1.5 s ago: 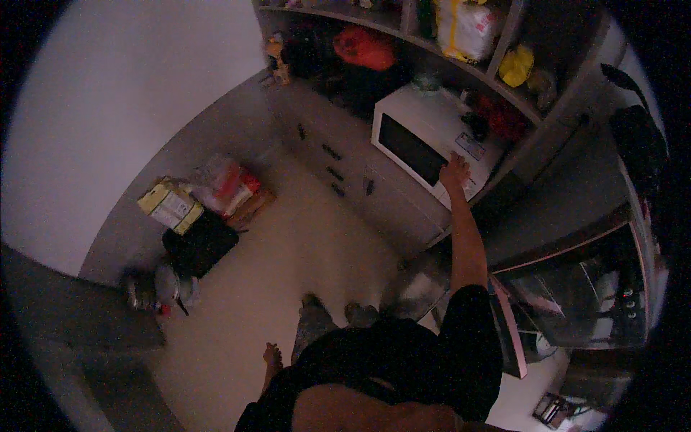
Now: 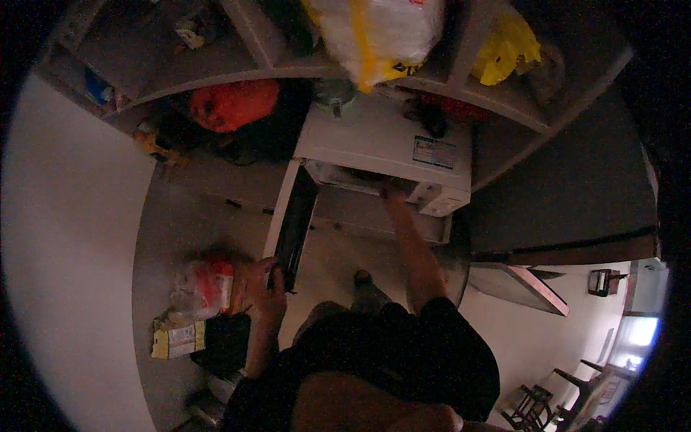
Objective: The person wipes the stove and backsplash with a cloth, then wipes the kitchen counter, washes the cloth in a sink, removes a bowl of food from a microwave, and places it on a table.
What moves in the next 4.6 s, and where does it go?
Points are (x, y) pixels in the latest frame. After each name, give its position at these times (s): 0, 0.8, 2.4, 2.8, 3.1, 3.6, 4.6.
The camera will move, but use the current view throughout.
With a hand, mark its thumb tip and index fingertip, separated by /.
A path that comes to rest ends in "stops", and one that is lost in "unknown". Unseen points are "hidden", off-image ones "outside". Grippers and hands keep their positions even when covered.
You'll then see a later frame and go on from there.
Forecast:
white microwave door with dark window: (292, 225) (265, 230) (265, 230) (265, 230) hidden hidden hidden
large metal bowl of brown stew: hidden (361, 187) (436, 354) (479, 413) (507, 406) (556, 397) (584, 395)
left hand: (277, 272)/(271, 262) (340, 192)/(340, 188) (380, 350)/(384, 328) (452, 394)/(461, 379) (485, 393)/(493, 380) (546, 384)/(552, 371) (583, 383)/(586, 378)
right hand: (382, 191)/(384, 188) (379, 195)/(377, 197) (405, 381)/(393, 382) (451, 420)/(443, 416) (476, 416)/(467, 414) (531, 408)/(525, 407) (570, 402)/(568, 400)

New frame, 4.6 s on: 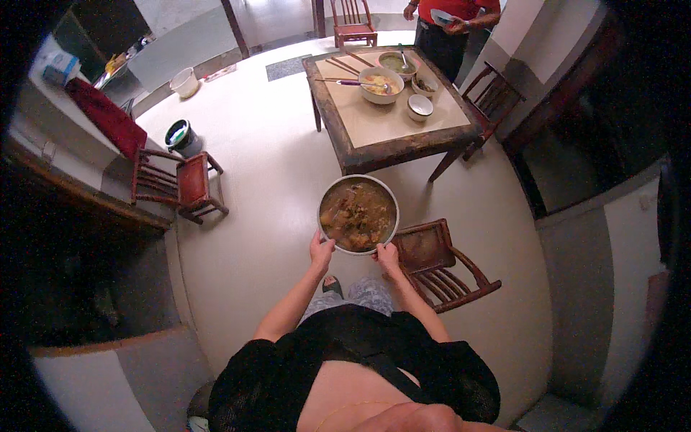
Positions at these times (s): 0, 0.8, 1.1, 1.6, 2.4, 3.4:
large metal bowl of brown stew: (357, 214) (372, 135) (375, 131) (391, 135) (421, 115) (424, 116)
stack of small white bowls: (420, 107) (420, 107) (420, 107) (427, 102) (462, 113) (375, 122)
left hand: (333, 240)/(323, 225) (353, 158)/(344, 151) (356, 157)/(344, 150) (370, 160)/(357, 152) (403, 134)/(396, 125) (284, 233)/(283, 239)
right hand: (379, 243)/(375, 252) (389, 166)/(387, 171) (398, 159)/(398, 168) (430, 134)/(429, 133) (468, 152)/(464, 152) (395, 148)/(392, 149)

